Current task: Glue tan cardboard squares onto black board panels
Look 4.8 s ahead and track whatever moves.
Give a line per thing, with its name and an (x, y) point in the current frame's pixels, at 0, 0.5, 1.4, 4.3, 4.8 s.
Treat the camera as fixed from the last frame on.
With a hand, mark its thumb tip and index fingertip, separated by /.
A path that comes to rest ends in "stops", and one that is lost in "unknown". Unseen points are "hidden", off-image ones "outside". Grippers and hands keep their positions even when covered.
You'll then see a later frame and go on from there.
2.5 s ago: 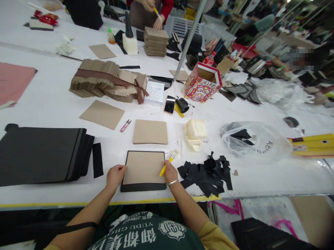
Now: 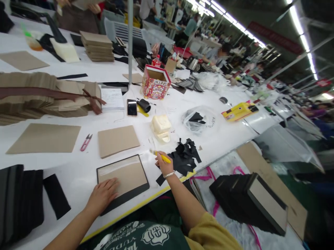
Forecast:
yellow glue brush: (162, 157) (166, 175) (146, 166) hidden (161, 170)
black fabric strip: (162, 178) (163, 180) (125, 176) (142, 168) (142, 168)
left hand: (115, 192)/(120, 183) (117, 189)/(119, 182) (110, 178)/(108, 186) unknown
right hand: (159, 155)/(157, 153) (163, 180)/(161, 176) (140, 173)/(141, 166) unknown

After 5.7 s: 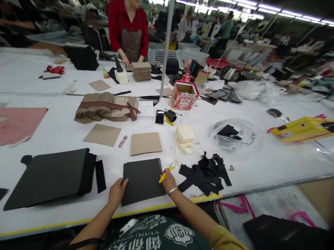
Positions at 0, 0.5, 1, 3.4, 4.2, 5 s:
yellow glue brush: (165, 174) (170, 174) (203, 152) hidden (142, 131) (167, 147)
left hand: (128, 179)/(125, 184) (128, 176)/(122, 180) (124, 186)/(123, 184) (149, 159)/(149, 152) (153, 156)/(151, 148) (151, 151)/(150, 146)
right hand: (162, 176)/(163, 174) (166, 174)/(167, 171) (202, 150)/(198, 153) unknown

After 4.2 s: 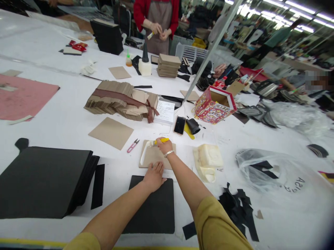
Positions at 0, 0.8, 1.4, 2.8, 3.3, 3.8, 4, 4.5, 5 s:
yellow glue brush: (159, 142) (187, 173) (208, 178) (183, 211) (178, 205) (178, 205) (178, 204) (178, 202) (177, 200)
tan cardboard square: (157, 155) (157, 155) (160, 154) (150, 207) (148, 203) stops
left hand: (166, 178)/(165, 166) (164, 170)/(164, 163) (162, 167)/(162, 166) (124, 219)/(122, 226) (123, 212)/(119, 222) (126, 212)/(120, 223) (126, 212)/(120, 223) (126, 210)/(120, 221) (125, 210)/(120, 211)
right hand: (159, 140)/(157, 143) (188, 170)/(184, 171) (205, 175)/(202, 165) (175, 210)/(177, 209) (172, 205)/(173, 203) (174, 205)/(173, 201) (174, 205)/(173, 201) (173, 203)/(173, 200) (171, 203)/(173, 198)

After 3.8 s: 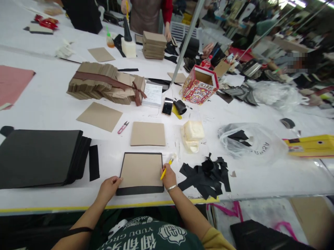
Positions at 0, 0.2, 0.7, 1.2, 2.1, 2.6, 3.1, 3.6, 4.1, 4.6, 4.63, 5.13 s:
yellow glue brush: (166, 169) (166, 169) (166, 167) (165, 166) (165, 160) (186, 187) (182, 187) (159, 183) (163, 159) (163, 157) stops
black fabric strip: (186, 184) (186, 184) (186, 184) (186, 184) (186, 184) (186, 184) (175, 186) (148, 184) (142, 160) stops
left hand: (121, 178)/(117, 186) (122, 178)/(118, 186) (121, 177)/(117, 185) (120, 176)/(116, 177) (131, 180)/(136, 173) (132, 180)/(137, 174) (146, 183)/(147, 175) (143, 183)/(142, 185) (126, 158)/(125, 163) stops
right hand: (162, 169)/(162, 167) (163, 169)/(162, 167) (162, 169)/(162, 167) (160, 168)/(162, 165) (161, 157)/(160, 159) (182, 187)/(180, 182) (176, 186)/(175, 184) (152, 187)/(154, 183) (158, 160)/(160, 157) (158, 158)/(160, 155) stops

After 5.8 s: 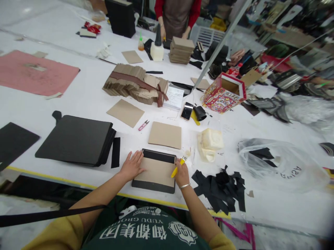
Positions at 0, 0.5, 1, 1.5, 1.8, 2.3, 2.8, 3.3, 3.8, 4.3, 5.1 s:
yellow glue brush: (178, 166) (165, 165) (164, 170) (180, 171) (186, 168) (147, 171) (167, 156) (183, 179) (197, 159) (162, 131) (190, 128)
black board panel: (75, 139) (77, 140) (113, 150) (156, 171) stops
left hand: (146, 168)/(146, 155) (61, 143)/(33, 136) (93, 162)/(93, 157) (138, 173)/(135, 178) (144, 180)/(146, 175) (151, 201)/(160, 187) (152, 201)/(161, 187) (154, 201)/(162, 188) (168, 179)/(172, 168) (179, 153)/(176, 144) (178, 153)/(177, 145)
right hand: (178, 169)/(174, 163) (161, 165)/(160, 158) (153, 173)/(160, 165) (174, 170)/(176, 168) (181, 168)/(182, 161) (145, 171)/(143, 171) (166, 155)/(165, 156) (181, 176)/(178, 178) (194, 156)/(192, 155) (159, 129)/(161, 132) (188, 129)/(187, 129)

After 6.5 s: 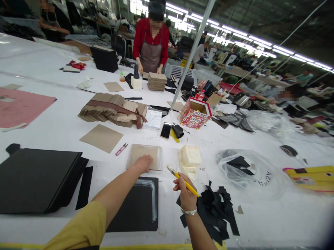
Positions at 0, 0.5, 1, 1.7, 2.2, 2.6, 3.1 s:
yellow glue brush: (183, 181) (187, 196) (164, 173) (169, 202) (162, 199) (160, 196) (160, 195)
tan cardboard square: (145, 156) (146, 155) (132, 151) (134, 200) (134, 198) stops
left hand: (149, 171)/(151, 162) (150, 166)/(150, 163) (122, 160)/(118, 156) (105, 204)/(106, 207) (111, 200)/(107, 208) stops
right hand: (181, 178)/(179, 173) (183, 194)/(182, 186) (157, 171)/(160, 171) (159, 203)/(164, 199) (156, 198)/(159, 197) (155, 195)/(157, 194) (157, 196)/(157, 194)

